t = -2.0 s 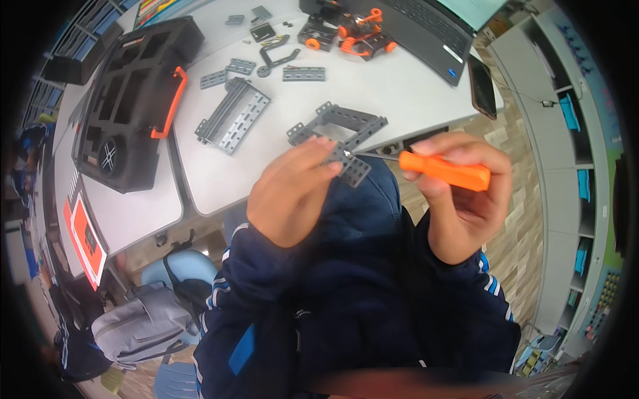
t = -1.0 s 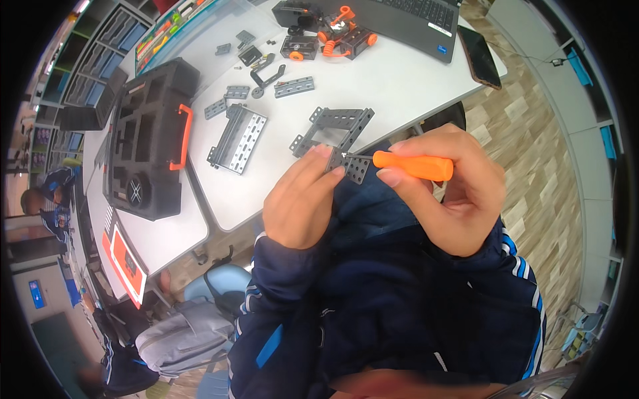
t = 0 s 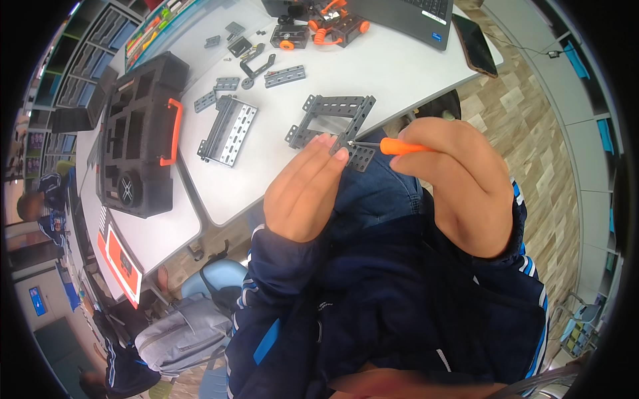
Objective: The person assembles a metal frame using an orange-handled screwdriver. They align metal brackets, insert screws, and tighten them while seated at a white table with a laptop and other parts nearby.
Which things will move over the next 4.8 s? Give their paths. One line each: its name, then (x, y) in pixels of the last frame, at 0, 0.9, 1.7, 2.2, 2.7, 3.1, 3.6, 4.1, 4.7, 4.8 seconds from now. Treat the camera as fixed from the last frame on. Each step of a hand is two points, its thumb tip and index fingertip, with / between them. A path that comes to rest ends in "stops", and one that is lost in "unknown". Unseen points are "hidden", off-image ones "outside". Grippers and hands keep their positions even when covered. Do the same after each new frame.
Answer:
orange-handled screwdriver: (395, 147) (388, 140) (381, 134) (386, 131) (391, 129) (392, 119) (389, 118) (368, 117) stops
gray rectangular metal frame with tabs: (330, 123) (326, 114) (321, 114) (332, 107) (327, 110) (316, 107) (312, 107) (314, 107) (308, 109) (307, 107)
left hand: (330, 161)/(339, 149) (318, 157)/(334, 142) (312, 153)/(320, 140) (323, 146)/(328, 138) (329, 150)/(346, 133) (341, 148)/(351, 128) (338, 146)/(349, 126) (341, 142)/(353, 124) (337, 135)/(347, 115) (338, 133)/(346, 108)
right hand: (418, 164)/(404, 152) (395, 171)/(391, 148) (392, 155)/(410, 141) (387, 152)/(398, 149) (403, 143)/(404, 130) (395, 124)/(393, 117) (389, 120)/(389, 115) (383, 121)/(367, 109) (376, 120)/(376, 115) (375, 121)/(375, 116)

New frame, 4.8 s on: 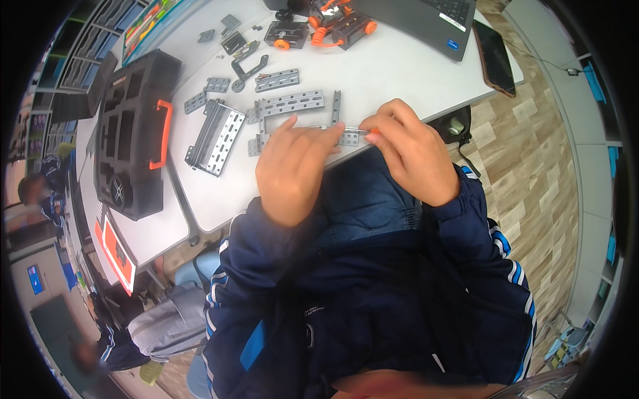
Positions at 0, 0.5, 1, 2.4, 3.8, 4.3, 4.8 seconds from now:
orange-handled screwdriver: (369, 132) (371, 132) (383, 128) (389, 135) (387, 141) (389, 138) (382, 138)
left hand: (329, 148)/(339, 123) (308, 153)/(299, 104) (315, 149)/(307, 103) (312, 157)/(336, 143) (314, 161)/(336, 146) (307, 159)/(334, 142) (308, 159)/(334, 142)
right hand: (372, 137)/(372, 132) (368, 138)/(371, 132) (381, 134)/(386, 123) (387, 138)/(390, 130) (383, 146)/(390, 139) (389, 140)/(388, 130) (387, 137)/(381, 124)

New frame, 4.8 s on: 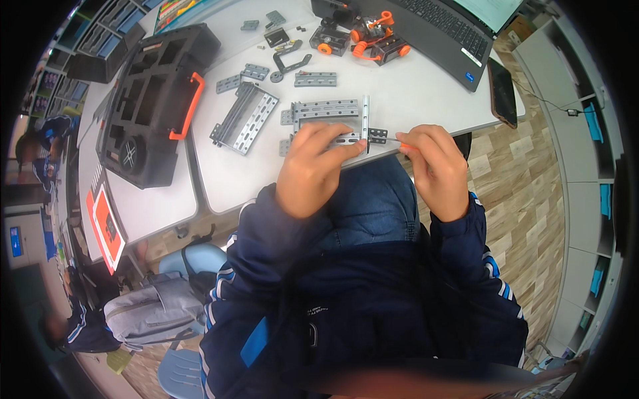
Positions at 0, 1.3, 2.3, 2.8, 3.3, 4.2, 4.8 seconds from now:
right hand: (408, 146)/(406, 133) (404, 139)/(410, 133) (411, 140)/(407, 131) (408, 146)/(411, 139) (402, 144)/(403, 153) (413, 146)/(412, 134) (408, 147)/(408, 137)

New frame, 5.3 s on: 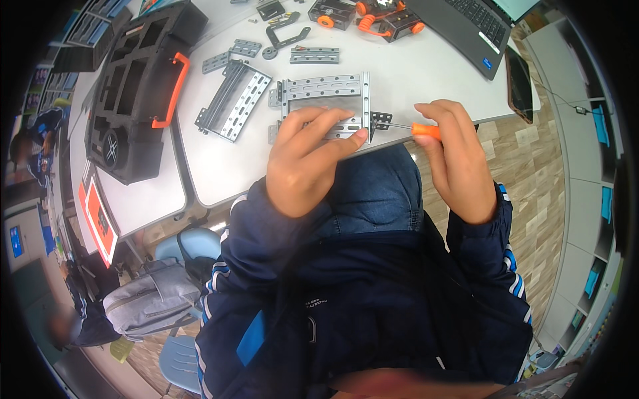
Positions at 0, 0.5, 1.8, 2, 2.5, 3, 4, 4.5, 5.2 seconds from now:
orange-handled screwdriver: (422, 130) (417, 126) (420, 126) (418, 128) (418, 122) (418, 126) (386, 139) (393, 128) (391, 150)
gray rectangular metal frame with tabs: (323, 104) (318, 102) (321, 105) (319, 105) (318, 104) (319, 105) (285, 86) (282, 87) (282, 93)
left hand: (333, 147)/(360, 133) (332, 146)/(356, 133) (334, 145)/(356, 133) (332, 146)/(356, 133) (331, 146)/(355, 131) (333, 148)/(354, 135) (294, 142)/(313, 126) (290, 135)/(309, 124) (293, 146)/(300, 137)
right hand: (423, 134)/(424, 120) (419, 133)/(419, 122) (419, 130)/(422, 121) (418, 131)/(418, 122) (423, 126)/(417, 113) (419, 132)/(413, 118) (389, 134)/(384, 161) (390, 138)/(388, 107) (384, 132)/(386, 169)

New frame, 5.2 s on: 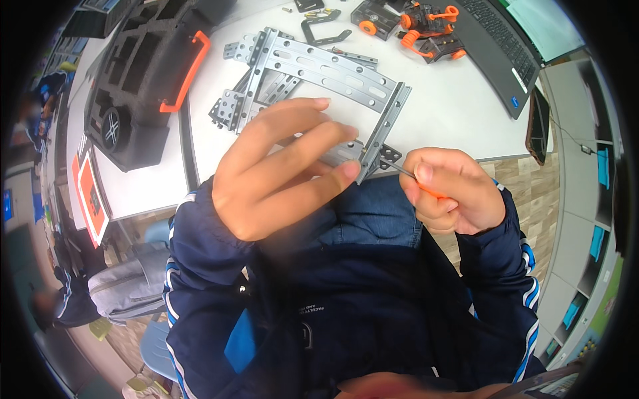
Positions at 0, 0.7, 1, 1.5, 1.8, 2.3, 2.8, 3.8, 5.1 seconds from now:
orange-handled screwdriver: (421, 184) (424, 178) (423, 175) (418, 170) (415, 168) (424, 181) (421, 176) (409, 169) hidden
gray rectangular metal frame with tabs: (319, 102) (307, 102) (304, 102) (303, 98) (304, 100) (340, 119) (347, 119) (351, 117) (347, 111)
left hand: (320, 161)/(335, 157) (320, 163)/(336, 154) (316, 163)/(332, 152) (312, 162)/(329, 149) (304, 157)/(339, 143) (329, 169)/(365, 163) (340, 160)/(373, 155) (348, 162)/(372, 154) (352, 151)/(312, 109)
right hand: (418, 165)/(412, 201) (411, 184)/(407, 175) (408, 180)/(408, 162) (406, 172)/(406, 152) (403, 172)/(403, 152) (410, 183)/(409, 168) (407, 176)/(398, 157) (417, 179)/(407, 159) (399, 183)/(391, 161)

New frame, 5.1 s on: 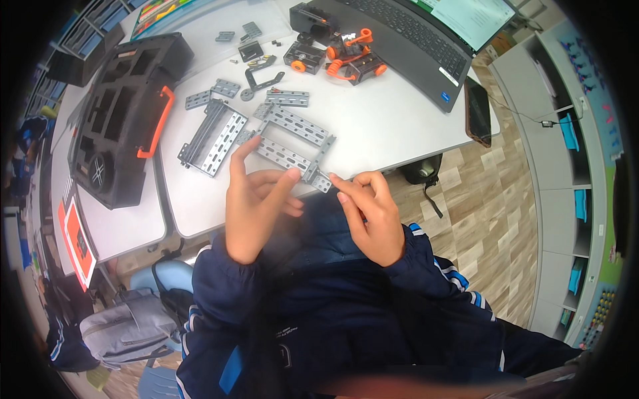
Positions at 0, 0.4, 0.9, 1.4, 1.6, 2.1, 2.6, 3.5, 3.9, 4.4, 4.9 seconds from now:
left hand: (295, 173)/(261, 145) (307, 177)/(289, 155) (307, 176)/(303, 167) (307, 174)/(302, 168) (307, 175)/(300, 167) stops
right hand: (345, 195)/(333, 177) (341, 197)/(330, 178) (343, 196)/(336, 170) (364, 176)/(369, 146) (404, 63)/(404, 45) (375, 45)/(371, 38) (378, 39)/(377, 33) (377, 41)/(370, 36) (378, 41)/(374, 37) (377, 42)/(373, 38) (380, 42)/(379, 35)

